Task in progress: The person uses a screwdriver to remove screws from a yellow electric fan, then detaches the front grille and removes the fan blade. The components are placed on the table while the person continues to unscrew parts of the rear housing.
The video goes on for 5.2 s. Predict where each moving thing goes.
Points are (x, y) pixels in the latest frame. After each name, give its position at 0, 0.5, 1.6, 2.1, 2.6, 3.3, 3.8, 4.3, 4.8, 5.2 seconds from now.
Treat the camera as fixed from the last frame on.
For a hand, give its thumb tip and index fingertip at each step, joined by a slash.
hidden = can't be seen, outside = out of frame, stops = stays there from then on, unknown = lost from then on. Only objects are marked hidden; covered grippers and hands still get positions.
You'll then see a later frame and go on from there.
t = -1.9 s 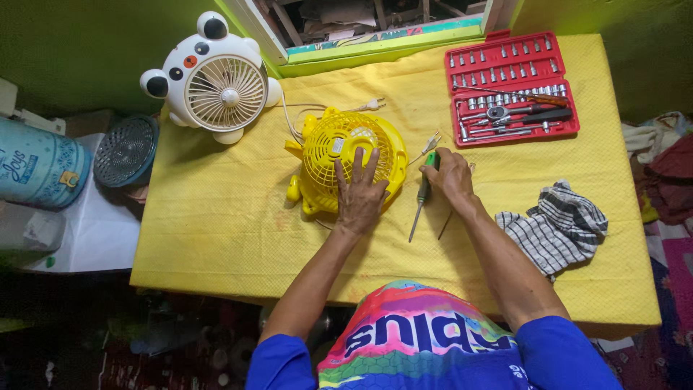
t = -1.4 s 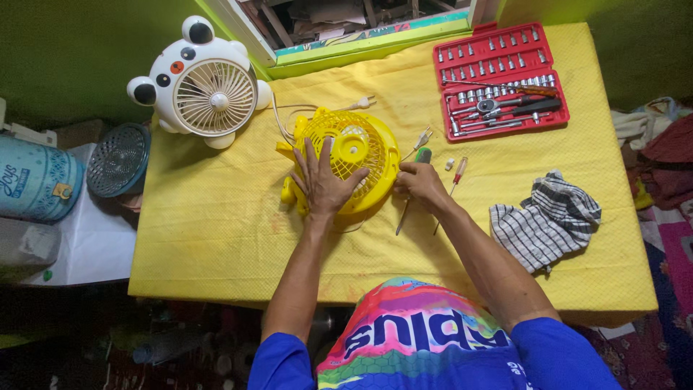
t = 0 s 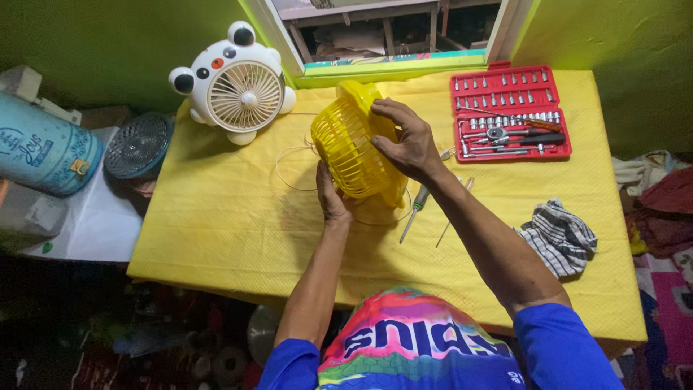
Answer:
yellow fan rear housing: (353, 149) (349, 173) (356, 168) (359, 158) (375, 157) (368, 169) (373, 170) (388, 156) (419, 157) (421, 158)
yellow fan front grille: (379, 135) (358, 150) (352, 140) (326, 125) (355, 134) (343, 151) (310, 163) (324, 153) (329, 164) (324, 153)
white three-blade propeller: hidden hidden hidden (346, 161) (368, 154) (362, 168) (379, 157) (381, 157) (416, 159) (413, 162)
left hand: (321, 165)/(330, 152) (316, 184)/(320, 171) (326, 148)/(337, 115) (339, 130)/(311, 121) (363, 119)/(346, 116) (337, 115)/(337, 120) (307, 124)/(306, 125) (343, 139)/(336, 135) (372, 163)/(350, 137) (377, 182)/(359, 151)
right hand: (374, 139)/(373, 106) (355, 177)/(369, 138) (395, 174)/(403, 148) (376, 120)/(382, 103) (388, 138)/(389, 128) (368, 149)/(375, 142) (380, 143)/(386, 134) (404, 152)/(408, 140) (463, 149)/(455, 146) (456, 152)/(449, 149)

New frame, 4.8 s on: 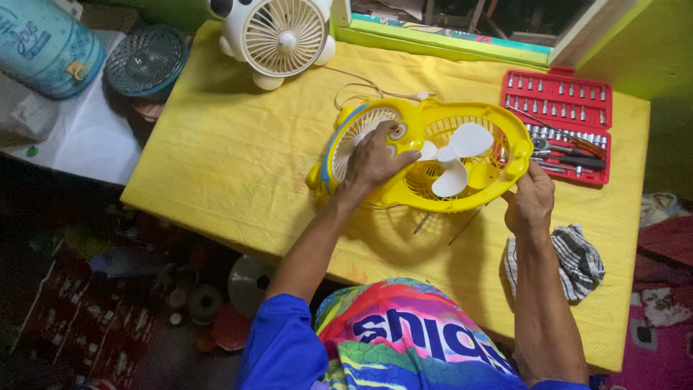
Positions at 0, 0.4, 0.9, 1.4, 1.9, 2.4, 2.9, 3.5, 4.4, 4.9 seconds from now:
yellow fan rear housing: (460, 157) (461, 158) (469, 160) (459, 173) (451, 166) (451, 166) (451, 166) (453, 169) (421, 164) (422, 166)
yellow fan front grille: (370, 149) (372, 137) (386, 140) (381, 138) (329, 116) (275, 124) (287, 133) (289, 140) stops
white three-blade propeller: (446, 155) (442, 158) (454, 160) (448, 170) (447, 166) (447, 166) (447, 166) (456, 167) (420, 163) (423, 164)
left hand: (416, 156)/(394, 122) (418, 179)/(406, 141) (422, 200)/(417, 153) (403, 182)/(397, 144) (286, 115)/(276, 100) (219, 146)/(217, 138) (237, 149)/(239, 144) (374, 147)/(369, 135) (367, 149)/(361, 134) (389, 164)/(389, 146)
right hand: (516, 161)/(506, 155) (507, 162)/(499, 157) (516, 165)/(514, 160) (536, 183)/(540, 170) (441, 150)/(443, 140) (343, 139)/(345, 133) (357, 135)/(355, 134) (505, 171)/(527, 152) (483, 171)/(490, 150) (471, 165)/(475, 154)

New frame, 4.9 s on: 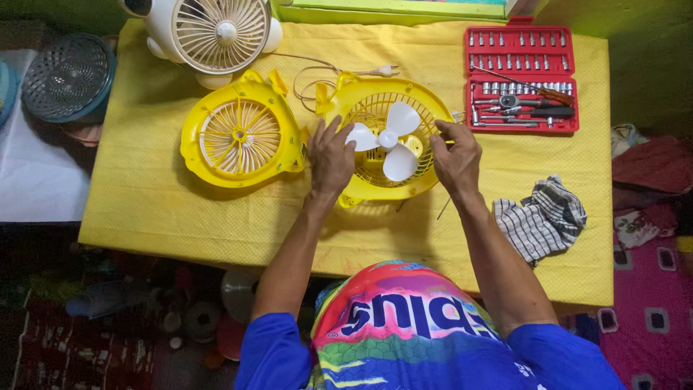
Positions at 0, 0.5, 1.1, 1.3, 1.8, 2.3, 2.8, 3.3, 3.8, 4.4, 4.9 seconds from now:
white three-blade propeller: (388, 139) (389, 136) (388, 138) (387, 139) (391, 141) (392, 144) (393, 143) (394, 144) (394, 145) (393, 144) (361, 134)
left hand: (352, 146)/(349, 127) (381, 142)/(386, 119) (377, 161)/(386, 119) (378, 160)/(381, 135) (381, 157)/(380, 133) (381, 161)/(376, 137) (382, 159)/(382, 133) (387, 160)/(381, 135) (386, 158)/(381, 136) (392, 163)/(385, 138) (367, 159)/(348, 130)
right hand: (436, 137)/(439, 124) (407, 139)/(406, 127) (404, 137)/(398, 135) (398, 142)/(397, 138) (395, 140)/(394, 140) (395, 142)/(394, 143) (394, 138)/(396, 145) (395, 135)/(396, 143) (395, 135)/(395, 144) (393, 136)/(395, 146) (392, 136)/(389, 130)

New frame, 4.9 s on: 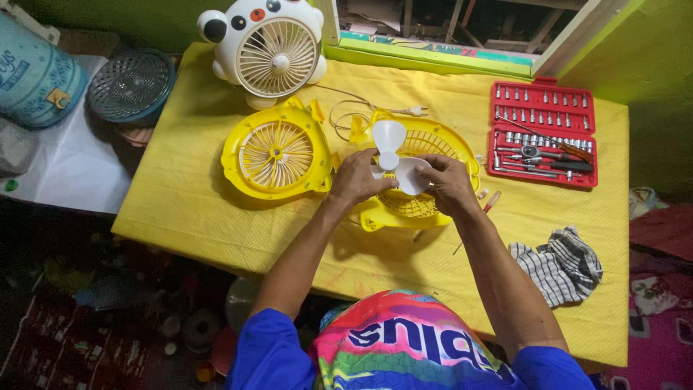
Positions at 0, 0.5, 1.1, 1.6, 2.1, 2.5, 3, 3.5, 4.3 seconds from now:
white three-blade propeller: (388, 161) (385, 163) (306, 137) (289, 155) (297, 159) stops
left hand: (394, 183)/(378, 156) (357, 176)/(361, 167) (299, 168)/(297, 154) (284, 180)/(280, 172) (346, 180)/(340, 168) (421, 207)/(420, 199) (479, 241)/(479, 237) (469, 240)/(475, 230) (472, 237)/(469, 225)
right hand: (418, 164)/(415, 159) (423, 165)/(420, 160) (431, 170)/(432, 166) (431, 173)/(432, 169) (442, 182)/(444, 179) (484, 203)/(485, 200) (498, 220)/(494, 216) (490, 217)/(486, 219) (485, 220)/(483, 222)

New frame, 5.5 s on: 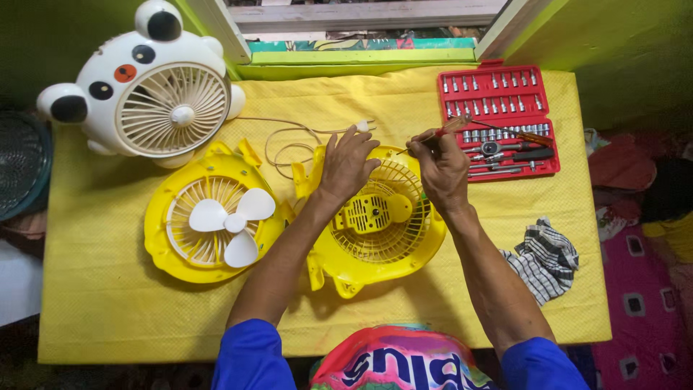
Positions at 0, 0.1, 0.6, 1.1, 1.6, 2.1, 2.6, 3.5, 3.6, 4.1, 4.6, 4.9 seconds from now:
red and clear-handled screwdriver: (431, 139) (430, 134) (442, 137) (443, 141) (439, 144) (441, 146) (440, 142) (378, 128) (371, 127) (369, 128) (368, 130) (362, 129)
left hand: (377, 164)/(375, 144) (382, 165)/(381, 141) (386, 156)/(382, 137) (386, 155)/(380, 135) (387, 156)/(380, 136) (388, 156)/(381, 136) (387, 157)/(381, 137) (314, 146)/(317, 134) (314, 148)/(321, 134) (315, 147)/(321, 132) (318, 147)/(320, 129) (317, 146)/(318, 127)
right hand: (415, 143)/(419, 139) (409, 140)/(412, 135) (407, 137)/(403, 134) (408, 137)/(405, 134) (405, 138)/(402, 135) (405, 140)/(403, 135) (403, 138)/(402, 136) (346, 133)/(341, 133) (340, 133)/(335, 132) (336, 133)/(332, 132) stops

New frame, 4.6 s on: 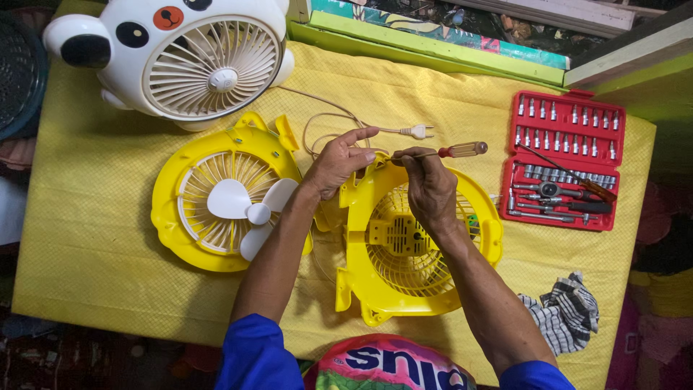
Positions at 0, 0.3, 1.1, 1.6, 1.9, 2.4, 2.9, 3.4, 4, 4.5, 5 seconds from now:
yellow fan rear housing: (417, 238) (417, 238) (418, 239) (419, 240) (416, 238) (417, 228) (414, 228) (409, 233) (404, 239) (407, 249) (407, 249)
red and clear-handled screwdriver: (436, 153) (430, 151) (436, 146) (409, 144) (447, 139) (480, 160) (467, 253) (441, 278) (478, 270) (463, 292) (455, 302)
left hand: (374, 157)/(377, 132) (375, 156)/(377, 130) (373, 144)/(385, 139) (369, 144)/(382, 133) (371, 154)/(384, 138) (346, 142)/(360, 140) (336, 228)/(332, 200) (331, 296)/(332, 257) (332, 293)/(334, 262) (435, 332)/(442, 303) (455, 316)/(461, 296)
right hand: (407, 157)/(403, 153) (404, 157)/(400, 153) (408, 155)/(406, 154) (398, 159)/(397, 152) (416, 151)/(412, 149) (439, 167)/(435, 166) (429, 256)/(425, 250) (404, 279)/(400, 270) (438, 264)/(437, 257) (454, 298)/(458, 293) (491, 317)/(492, 303)

